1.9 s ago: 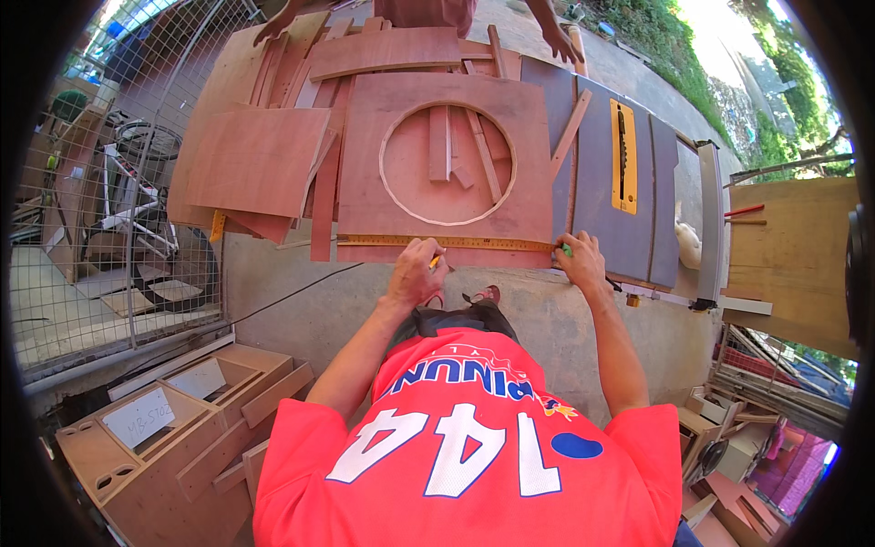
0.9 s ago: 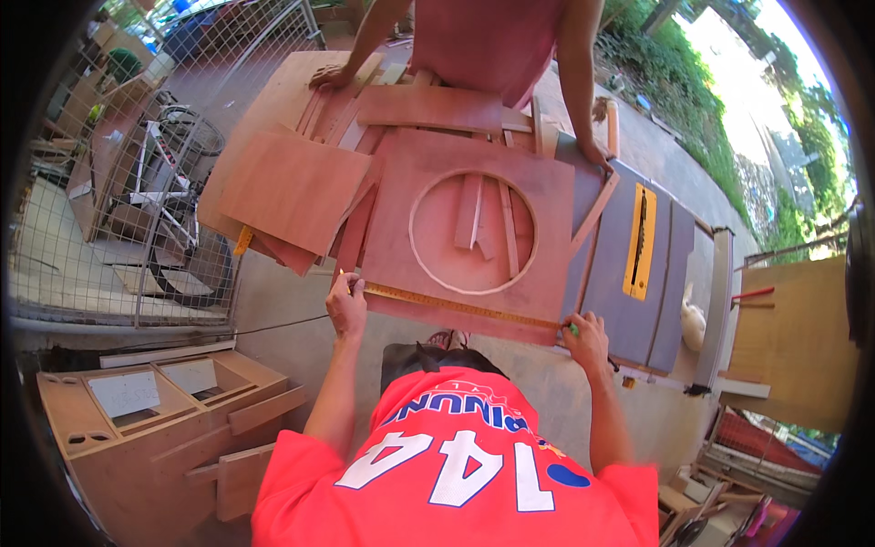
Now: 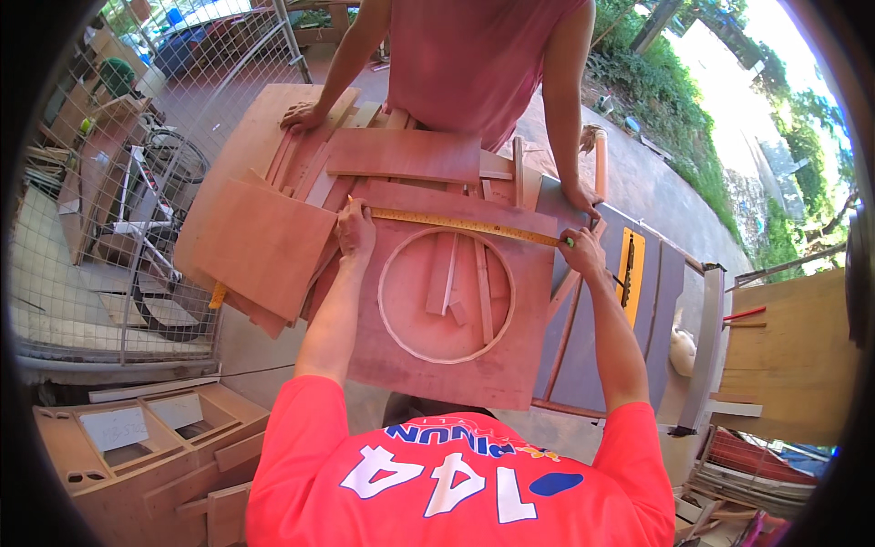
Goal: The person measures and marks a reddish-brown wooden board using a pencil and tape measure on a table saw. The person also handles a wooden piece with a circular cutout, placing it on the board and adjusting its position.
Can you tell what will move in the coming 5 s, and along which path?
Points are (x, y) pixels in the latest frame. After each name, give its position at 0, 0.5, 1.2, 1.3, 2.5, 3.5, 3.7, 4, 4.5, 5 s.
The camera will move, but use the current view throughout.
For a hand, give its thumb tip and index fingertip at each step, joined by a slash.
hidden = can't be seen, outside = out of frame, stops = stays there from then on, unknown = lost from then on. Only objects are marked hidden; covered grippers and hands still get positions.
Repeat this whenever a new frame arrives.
green tape measure with yellow blade: (567, 242) (567, 241) (568, 240) (568, 240) (566, 241) (566, 240) (565, 241) (566, 240) (572, 244) (583, 354)
yellow pencil: (350, 201) (353, 197) (362, 203) (389, 215) (447, 229) (447, 226) (448, 226) (386, 217) (416, 252) (451, 294)
left hand: (367, 209)/(363, 202) (369, 206)/(365, 198) (376, 200)/(374, 194) (407, 203)/(408, 202) (456, 229)/(451, 224) (458, 224)/(452, 221) (458, 227)/(454, 226) (398, 207)/(398, 207) (372, 206)/(369, 200) (461, 289)/(457, 287)
right hand: (562, 245)/(562, 240) (562, 244)/(564, 239) (562, 243)/(565, 238) (561, 243)/(565, 239) (561, 243)/(564, 238) (560, 242)/(563, 237) (560, 242)/(563, 236) (560, 241)/(563, 236) (567, 242)/(571, 237) (581, 330)/(593, 312)

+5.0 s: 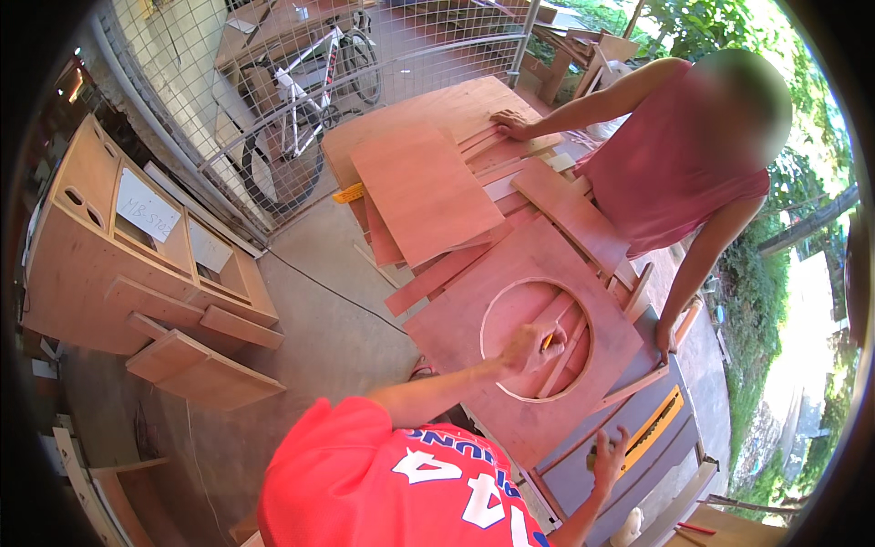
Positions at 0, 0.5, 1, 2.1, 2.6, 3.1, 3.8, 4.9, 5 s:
green tape measure with yellow blade: (595, 455) (581, 479) stops
yellow pencil: (547, 341) (441, 286) (359, 244) hidden hidden hidden hidden (421, 302) (432, 334)
stacked rectangular plywood panels: (425, 193) (425, 193) (425, 193) (379, 172) (344, 146) (340, 154) (371, 131) stops
long narrow wooden strip: hidden hidden hidden hidden (442, 161) (442, 161) (444, 161) (553, 325) (567, 330)
left hand: (557, 342)/(556, 338) (392, 245)/(375, 238) (394, 243)/(368, 244) (327, 222)/(330, 227) (291, 137)/(298, 147) (284, 167)/(291, 171) (321, 149)/(330, 145) (419, 318)/(430, 313) (431, 352)/(441, 346)
right hand: (601, 438)/(618, 431) (579, 467)/(595, 471) (543, 315)/(557, 308) (415, 236)/(445, 244) (322, 197)/(345, 195) (406, 203)/(428, 199) (416, 202)/(428, 212) (495, 370)/(506, 381) (500, 381)/(515, 390)

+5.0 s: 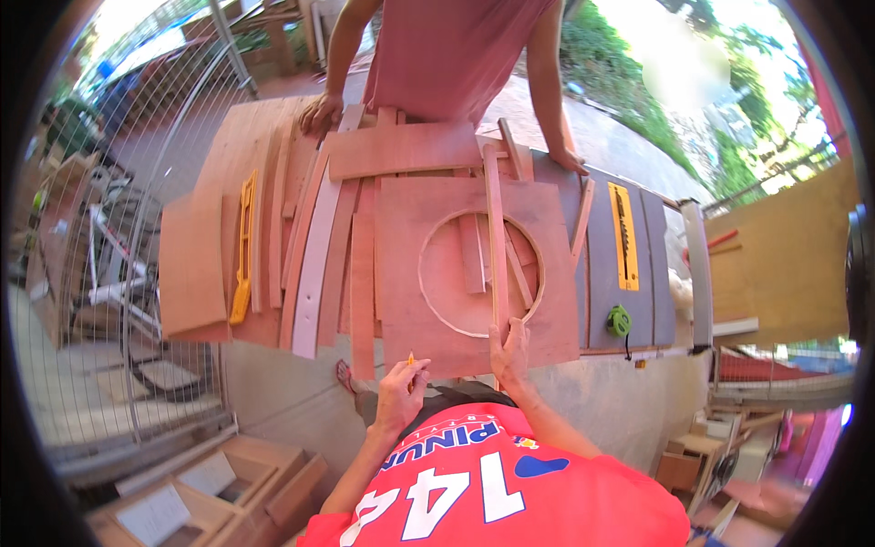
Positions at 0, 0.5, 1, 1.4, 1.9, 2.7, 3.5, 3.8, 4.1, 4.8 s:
yellow pencil: (410, 361) (475, 395) (493, 396) stops
long narrow wooden strip: (496, 246) (494, 268) (494, 272) (493, 272) (493, 273) stops
left hand: (425, 374)/(426, 362) (489, 391)/(488, 392) (505, 377)/(501, 380) stops
right hand: (489, 329)/(505, 321) (495, 211)/(503, 194) (480, 177)/(485, 160) stops

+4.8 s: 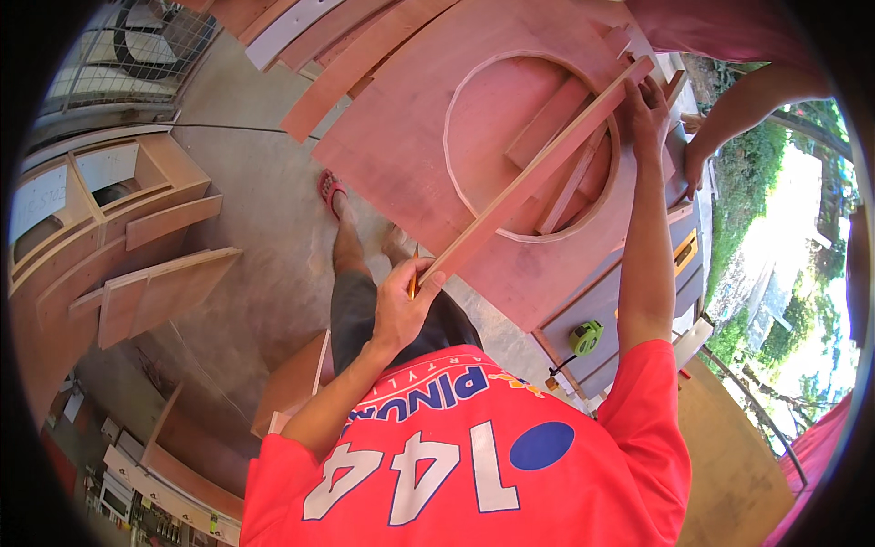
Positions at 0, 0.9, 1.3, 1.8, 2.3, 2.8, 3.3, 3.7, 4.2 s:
yellow pencil: (413, 282) (411, 282) (410, 283) (411, 282) (411, 283) (413, 280) (355, 264) (402, 149) (608, 69)
left hand: (441, 275)/(437, 269) (439, 273)/(435, 268) (439, 273)/(432, 268) (440, 273)/(432, 269) (440, 274)/(433, 268) (440, 270)/(434, 266) (371, 257)/(377, 252) (415, 157)/(422, 139) (604, 68)/(604, 65)
right hand: (629, 81)/(642, 76) (627, 79)/(641, 75) (626, 81)/(641, 76) (627, 81)/(641, 75) (627, 80)/(641, 76) (623, 79)/(648, 78) (549, 160)/(600, 116) (533, 171)/(581, 122) (531, 178)/(569, 129)

